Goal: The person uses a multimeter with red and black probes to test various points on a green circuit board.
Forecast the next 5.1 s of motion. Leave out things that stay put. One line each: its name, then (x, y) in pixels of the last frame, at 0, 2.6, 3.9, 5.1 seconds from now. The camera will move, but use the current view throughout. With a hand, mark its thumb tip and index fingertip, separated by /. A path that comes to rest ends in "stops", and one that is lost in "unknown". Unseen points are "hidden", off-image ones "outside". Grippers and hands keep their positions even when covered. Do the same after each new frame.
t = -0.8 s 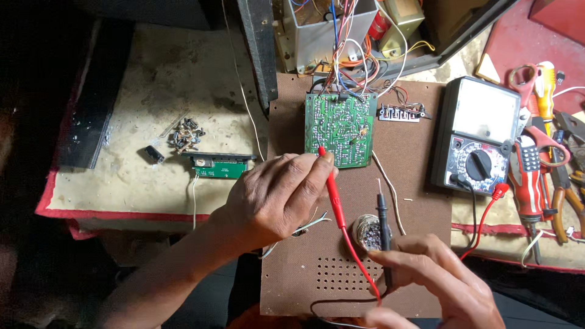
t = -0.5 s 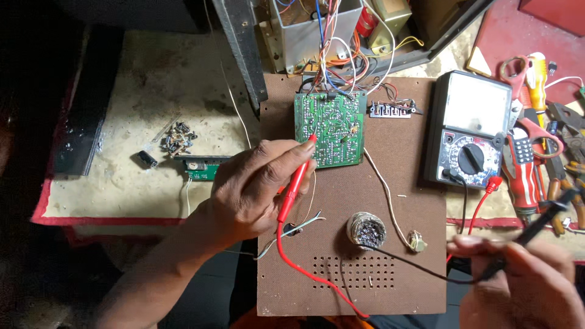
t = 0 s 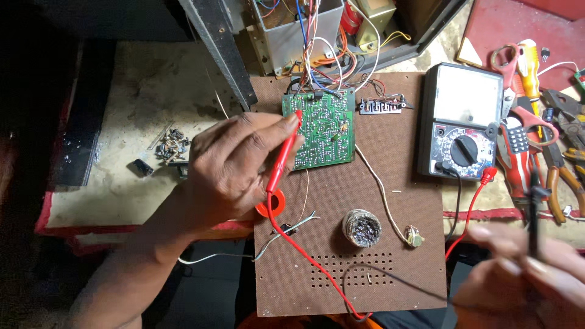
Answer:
red multimeter probe: (284, 154) outside outside (458, 199)
black multimeter probe: (534, 228) hidden (408, 248) (255, 102)
left hand: (298, 140)/(296, 118) outside (417, 249)/(383, 237) (277, 103)/(281, 83)
right hand: (510, 238)/(505, 237) outside outside (424, 185)/(430, 174)

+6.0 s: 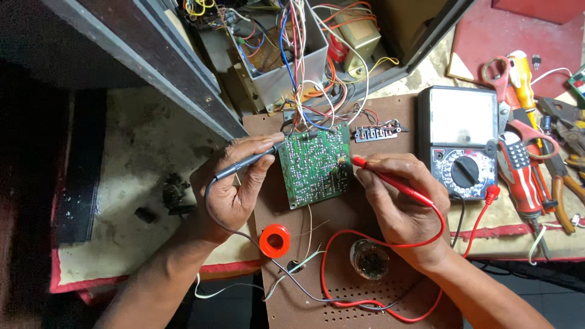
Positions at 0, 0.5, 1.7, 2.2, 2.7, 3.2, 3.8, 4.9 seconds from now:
red multimeter probe: (390, 181) (377, 184) (362, 187) (354, 184) (349, 180) (341, 176) (345, 175) (580, 168)
right hand: (364, 174)/(370, 168) (358, 178)/(356, 167) (355, 190)/(349, 175) (353, 193)/(341, 175) (347, 190)/(337, 173) (341, 185)/(329, 167) (345, 190)/(333, 164) (512, 187)/(546, 159)

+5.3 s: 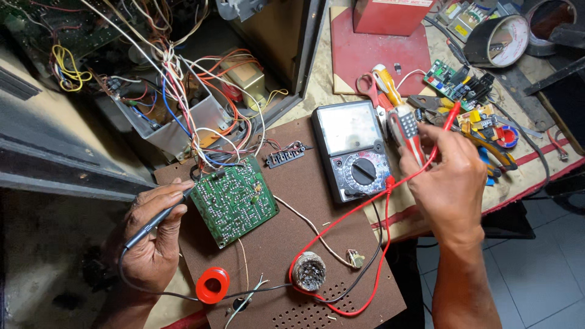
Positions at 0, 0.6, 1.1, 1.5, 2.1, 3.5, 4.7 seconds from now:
red multimeter probe: (444, 131) (393, 131) (374, 108) (355, 106) (366, 110) (349, 99) (337, 110)
analog multimeter: (353, 151) (350, 149) (322, 133) (310, 130) (314, 129) (306, 133) (293, 146)
stars-and-stripes screwdriver: (409, 139) (374, 147) stops
right hand: (407, 151)/(418, 128) (328, 179)/(374, 128) (301, 164)/(356, 105) (283, 167)/(340, 104) (289, 159)/(350, 105) (279, 166)/(333, 94) (291, 165)/(321, 106)

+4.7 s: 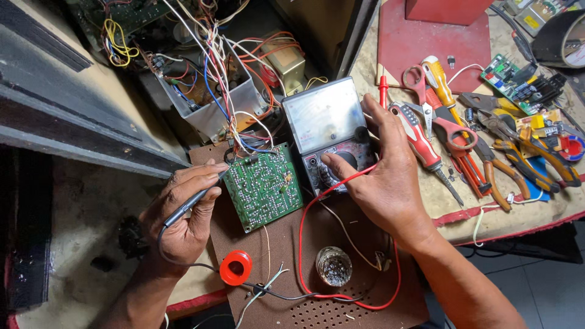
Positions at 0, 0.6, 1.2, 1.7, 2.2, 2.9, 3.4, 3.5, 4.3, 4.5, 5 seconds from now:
red multimeter probe: (383, 102) (396, 117) (321, 189) (295, 190) (292, 193) (282, 191) (276, 189) (277, 190) (272, 188) stops
right hand: (325, 158)/(366, 97) (388, 134)/(368, 108) (324, 199)/(318, 186) (293, 204)/(285, 190) (295, 204)/(286, 193) (290, 210)/(280, 197) (286, 208)/(275, 195) (287, 208)/(275, 195) (289, 208)/(272, 194) stops

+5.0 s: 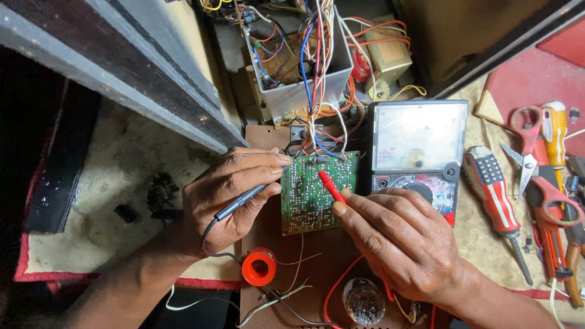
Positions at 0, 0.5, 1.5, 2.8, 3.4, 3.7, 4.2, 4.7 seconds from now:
right hand: (356, 235)/(339, 209) (361, 236)/(338, 206) (364, 236)/(337, 205) (363, 237)/(337, 206) (366, 237)/(337, 205) (368, 235)/(337, 205) (371, 238)/(338, 204) (371, 238)/(338, 205)

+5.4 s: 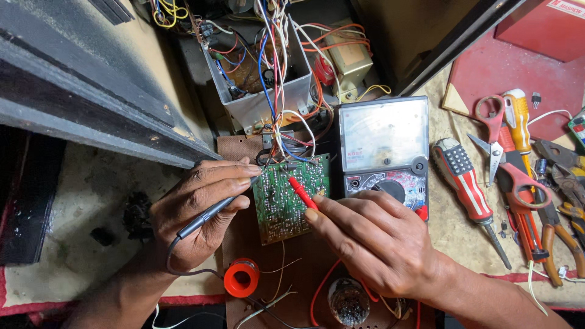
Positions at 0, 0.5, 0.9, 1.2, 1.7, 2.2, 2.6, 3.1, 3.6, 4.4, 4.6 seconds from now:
red multimeter probe: (313, 207) (335, 205) (329, 206) (328, 205) (326, 204) (326, 204) (326, 204) (333, 203) (328, 204) stops
right hand: (342, 250)/(310, 214) (342, 228)/(330, 208) (335, 230)/(322, 209) (335, 229)/(322, 208) (334, 229)/(321, 207) (333, 231)/(321, 208) (334, 228)/(320, 208) (341, 223)/(327, 205) (337, 227)/(321, 206) stops

